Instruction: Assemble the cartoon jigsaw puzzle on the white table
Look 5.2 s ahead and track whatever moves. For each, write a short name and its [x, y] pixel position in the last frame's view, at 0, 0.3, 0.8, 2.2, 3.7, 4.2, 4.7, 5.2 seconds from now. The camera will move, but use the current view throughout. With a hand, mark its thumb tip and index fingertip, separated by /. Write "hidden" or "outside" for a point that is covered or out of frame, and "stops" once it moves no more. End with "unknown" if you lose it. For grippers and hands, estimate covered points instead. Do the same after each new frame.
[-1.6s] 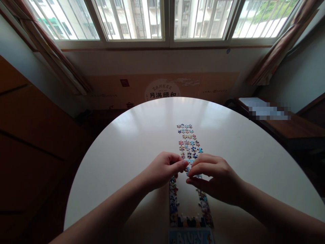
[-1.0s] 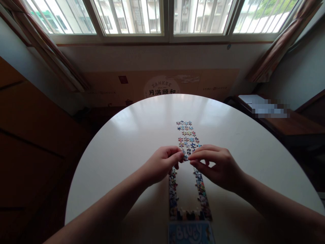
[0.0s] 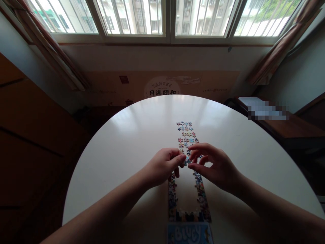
light blue and white jigsaw piece: [186, 162] [187, 162] [188, 160] [165, 141] stops
left hand: [187, 156]/[183, 167] [187, 156]/[183, 167] [188, 159]/[184, 168] [161, 140]/[161, 143] [159, 142]/[161, 145] stops
right hand: [190, 167]/[188, 151] [190, 168]/[187, 149] [190, 168]/[188, 147] [205, 133]/[201, 130] [187, 123]/[185, 121] [185, 123]/[185, 122] unknown

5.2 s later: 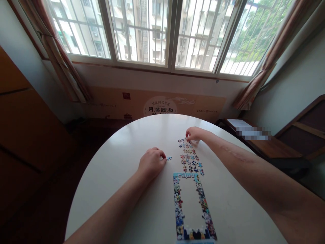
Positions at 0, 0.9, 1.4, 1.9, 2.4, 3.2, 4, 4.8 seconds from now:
light blue and white jigsaw piece: hidden [195, 133] [195, 174] [193, 181] [192, 183] [192, 178] stops
left hand: [165, 159]/[166, 161] [169, 155]/[170, 157] [196, 172]/[193, 176] [198, 181]/[195, 185] [183, 169]/[183, 172] [188, 174]/[187, 177] [199, 180]/[194, 187] [179, 178]/[191, 176]

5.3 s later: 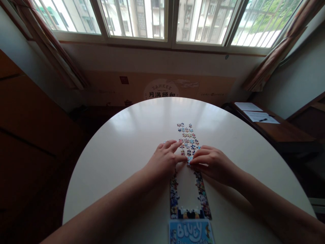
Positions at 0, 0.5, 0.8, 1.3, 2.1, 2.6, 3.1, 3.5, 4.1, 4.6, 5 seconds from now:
light blue and white jigsaw piece: [167, 142] [167, 142] [167, 142] [167, 142] [167, 142] [167, 142] [167, 142] [167, 142] [167, 142] [165, 148] [163, 149]
left hand: [178, 164]/[187, 161] [179, 164]/[187, 161] [179, 163]/[188, 160] [173, 159]/[190, 161] [169, 152]/[185, 152] [158, 137]/[162, 135] [159, 139]/[162, 138] [165, 143]/[165, 141] [168, 144]/[167, 143] [162, 148]/[163, 149] [161, 149]/[164, 147]
right hand: [192, 165]/[190, 167] [194, 165]/[190, 167] [201, 154]/[196, 155] [203, 154]/[199, 154] [208, 133]/[204, 134] [209, 133]/[205, 134] [210, 133]/[206, 136] [212, 134]/[208, 135] [214, 134]/[210, 134] [213, 134]/[208, 134] [212, 135]/[207, 135]

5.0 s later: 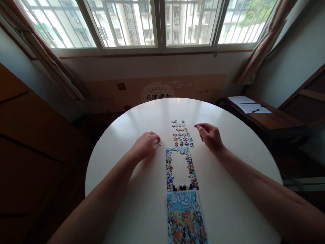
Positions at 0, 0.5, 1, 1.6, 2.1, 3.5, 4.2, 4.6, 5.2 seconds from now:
light blue and white jigsaw piece: [159, 143] [160, 147] [169, 141] [179, 141] [178, 143] [178, 148] [179, 151] stops
left hand: [157, 143]/[160, 142] [158, 145]/[160, 147] [169, 144]/[166, 145] [179, 145]/[175, 147] [178, 144]/[175, 145] [176, 149]/[176, 147] [171, 150]/[178, 152] [169, 151]/[178, 151] [168, 151]/[177, 152]
right hand: [198, 126]/[195, 127] [195, 128]/[192, 129] [190, 133]/[187, 134] [180, 145]/[179, 140] [179, 147]/[177, 141] [181, 149]/[181, 150] [183, 152]/[183, 154] stops

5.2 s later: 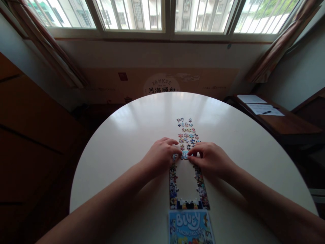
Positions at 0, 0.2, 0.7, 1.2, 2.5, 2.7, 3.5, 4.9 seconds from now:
pale blue patterned jigsaw piece: [191, 125] [191, 125] [191, 125] [191, 125] [191, 125] [191, 125] [191, 126] [216, 136]
left hand: [172, 155]/[183, 157] [169, 152]/[183, 155] [178, 157]/[184, 159] [169, 151]/[184, 152] [161, 140]/[175, 140] [158, 138]/[168, 136] [160, 137]/[167, 135] [161, 137]/[166, 135]
right hand: [190, 157]/[189, 159] [191, 158]/[187, 160] [190, 161]/[186, 163] [204, 149]/[195, 149] [209, 131]/[201, 128] [207, 132]/[199, 128] [198, 125]/[192, 125] [218, 136]/[212, 135]

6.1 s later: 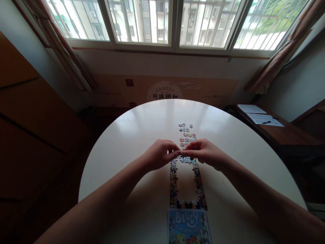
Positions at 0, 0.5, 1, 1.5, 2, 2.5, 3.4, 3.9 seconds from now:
pale blue patterned jigsaw piece: [182, 152] [181, 150] [182, 148] [182, 150] [180, 151] [177, 159] [177, 159] [180, 160]
left hand: [181, 154]/[181, 157] [179, 149]/[179, 153] [182, 153]/[180, 156] [183, 152]/[180, 158] [182, 150]/[179, 157] [175, 154]/[171, 155] [174, 156]/[170, 156] [179, 155]/[172, 154]
right hand: [181, 155]/[184, 156] [184, 153]/[183, 147] [183, 149]/[186, 145] [184, 150]/[184, 150] [184, 153]/[180, 153] [181, 162]/[179, 166] [182, 162]/[178, 164] [200, 147]/[193, 148]

